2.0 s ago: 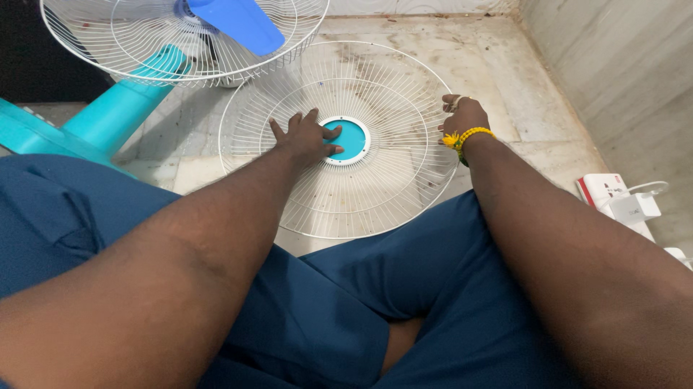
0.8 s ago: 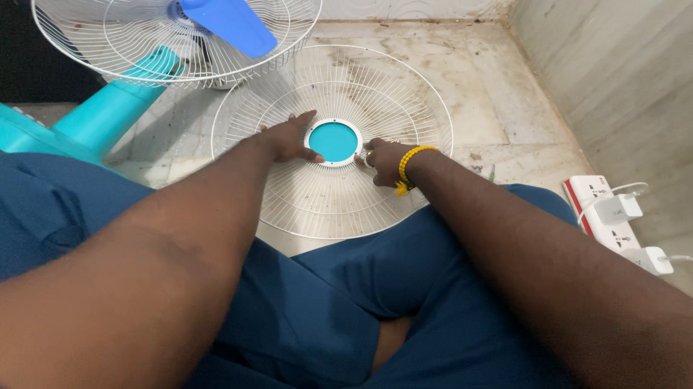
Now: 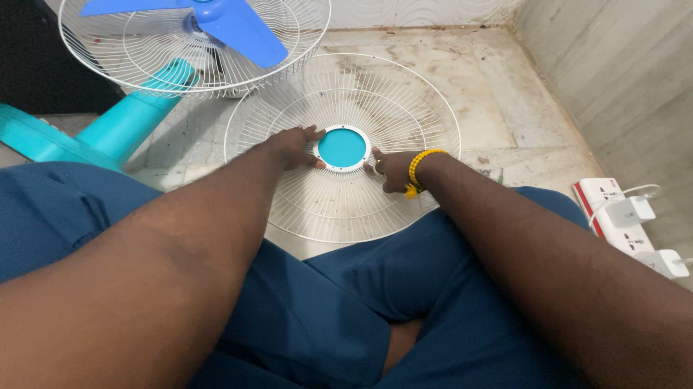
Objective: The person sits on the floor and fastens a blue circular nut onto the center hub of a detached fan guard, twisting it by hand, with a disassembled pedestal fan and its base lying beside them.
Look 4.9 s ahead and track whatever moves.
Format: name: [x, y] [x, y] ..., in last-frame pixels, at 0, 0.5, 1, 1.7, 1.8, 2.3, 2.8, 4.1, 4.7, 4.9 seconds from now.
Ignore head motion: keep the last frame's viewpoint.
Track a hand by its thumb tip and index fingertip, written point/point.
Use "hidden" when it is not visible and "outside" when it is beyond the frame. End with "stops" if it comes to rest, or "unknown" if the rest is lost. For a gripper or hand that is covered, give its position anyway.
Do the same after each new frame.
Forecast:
left hand: [321, 171]/[323, 131] [330, 169]/[327, 130] [335, 168]/[326, 134] [327, 162]/[323, 150] [328, 157]/[323, 147] [367, 160]/[370, 156] [359, 152]/[360, 150] [346, 128]/[342, 126] [335, 181]/[327, 150] [337, 185]/[333, 156]
right hand: [389, 190]/[379, 174] [397, 181]/[391, 170] [400, 181]/[379, 163] [404, 148]/[390, 145] [424, 123]/[411, 123] [519, 154]/[513, 148] [481, 175]/[485, 168] [501, 109]/[498, 110] [375, 137]/[369, 134] [363, 144]/[362, 142]

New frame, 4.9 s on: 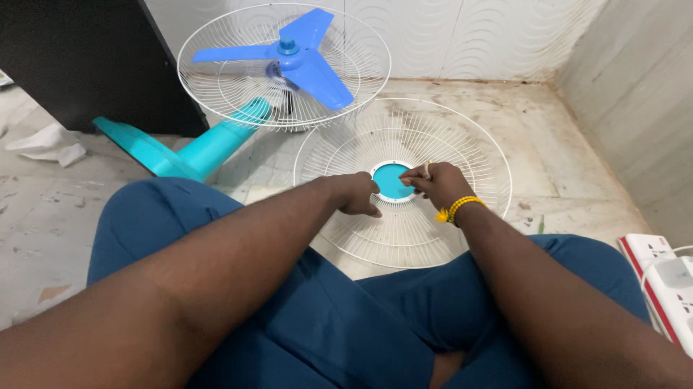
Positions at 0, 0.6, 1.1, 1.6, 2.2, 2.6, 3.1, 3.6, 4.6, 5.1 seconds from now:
small metal screw: [402, 178] [422, 180] [418, 190] [416, 194] [415, 194] [415, 192] [415, 193] [418, 191] hidden hidden
left hand: [379, 218]/[376, 190] [380, 228]/[388, 190] [409, 244]/[411, 199] [403, 241]/[400, 199] [403, 241]/[401, 199] [400, 240]/[400, 199] [399, 240]/[401, 198] [398, 239]/[401, 198] [489, 188]/[496, 158] [508, 213]/[519, 194]
right hand: [407, 182]/[405, 180] [426, 183]/[427, 178] [423, 195]/[424, 188] [419, 197]/[419, 192] [417, 194]/[419, 192] [417, 194]/[419, 191] [416, 195]/[419, 190] [424, 189]/[419, 185] [525, 166]/[527, 160] [535, 220]/[544, 216]

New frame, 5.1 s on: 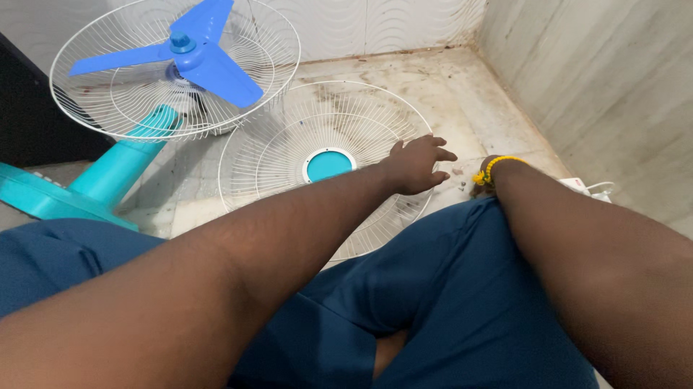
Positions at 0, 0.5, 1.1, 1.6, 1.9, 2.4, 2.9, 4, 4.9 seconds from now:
green screwdriver: hidden hidden [385, 113] [347, 132] [383, 130] [375, 149] [358, 180] [350, 171] [339, 159]
left hand: [445, 179]/[454, 158] [438, 171]/[447, 156] [370, 127]/[358, 100] [315, 152]/[315, 155] [325, 189]/[326, 177] [329, 222]/[327, 184] [323, 218]/[318, 181] [335, 218]/[324, 194] [337, 216]/[324, 197]
right hand: [473, 181]/[481, 175] [473, 176]/[484, 167] [379, 119]/[375, 105] [343, 137]/[342, 128] [379, 134]/[378, 129] [365, 155]/[368, 149] [366, 196]/[349, 174] [345, 176]/[340, 169] [345, 163]/[338, 148]

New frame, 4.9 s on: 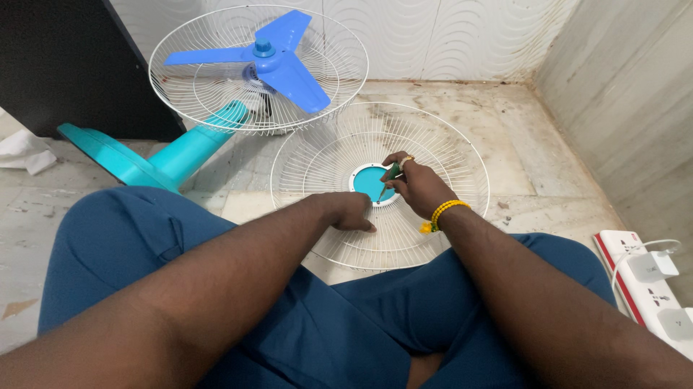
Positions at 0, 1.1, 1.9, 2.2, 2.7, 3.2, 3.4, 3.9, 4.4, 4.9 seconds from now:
left hand: [373, 232]/[363, 211] [372, 232]/[362, 211] [373, 234]/[364, 211] [371, 233]/[362, 212] [373, 234]/[360, 215] [373, 233]/[364, 212] [368, 228]/[360, 211] [382, 198]/[373, 184] [380, 187]/[373, 179] [385, 182]/[376, 173]
right hand: [391, 181]/[386, 166] [381, 180]/[377, 160] [374, 181]/[375, 170] [378, 182]/[378, 171] [383, 189]/[381, 176] [381, 187]/[377, 175] [383, 178]/[371, 156] [374, 183]/[390, 172] [376, 178]/[373, 169] [379, 177]/[388, 166]

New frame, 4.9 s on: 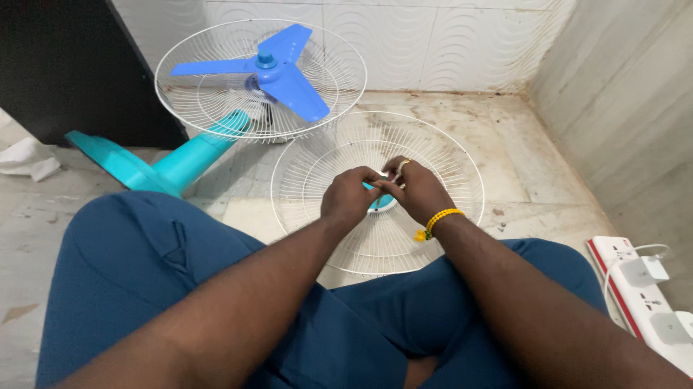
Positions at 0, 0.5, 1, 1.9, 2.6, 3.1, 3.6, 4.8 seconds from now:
left hand: [384, 189]/[376, 181] [382, 189]/[378, 177] [379, 187]/[377, 181] [366, 257]/[358, 198] [371, 257]/[366, 201] stops
right hand: [378, 185]/[388, 173] [389, 183]/[382, 177] [381, 182]/[381, 178] [380, 178]/[378, 174] [386, 195]/[385, 193] [379, 192]/[395, 187] [389, 196]/[393, 190] [382, 196]/[387, 185]

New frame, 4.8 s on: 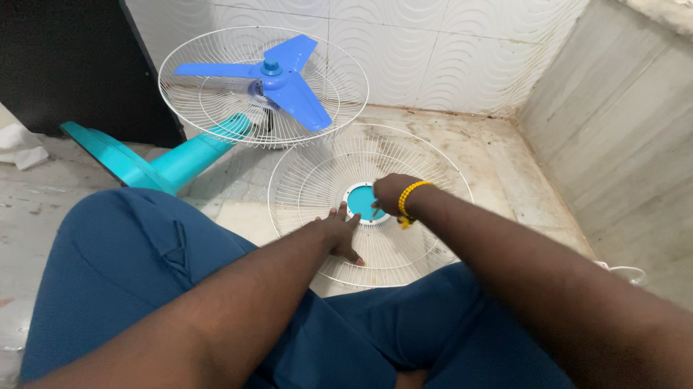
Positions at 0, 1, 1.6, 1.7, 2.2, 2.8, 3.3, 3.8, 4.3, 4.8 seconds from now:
green screwdriver: [376, 207] [409, 207] [414, 205] [416, 202] [412, 185] [527, 232] [523, 242] [518, 253] stops
small metal screw: hidden hidden hidden hidden hidden hidden hidden hidden [484, 240] [453, 206]
left hand: [361, 268]/[358, 212] [378, 266]/[370, 216] [376, 253]/[369, 214] [381, 256]/[369, 217] [368, 252]/[351, 212] [373, 244]/[366, 213] [368, 246]/[365, 214] stops
right hand: [375, 209]/[380, 197] [407, 228]/[407, 213] [404, 209]/[405, 210] [404, 206]/[404, 204] [415, 197]/[405, 188] [519, 244]/[519, 239] [511, 257]/[510, 254] [486, 251]/[486, 244] [488, 248]/[489, 244] [460, 205]/[455, 206]

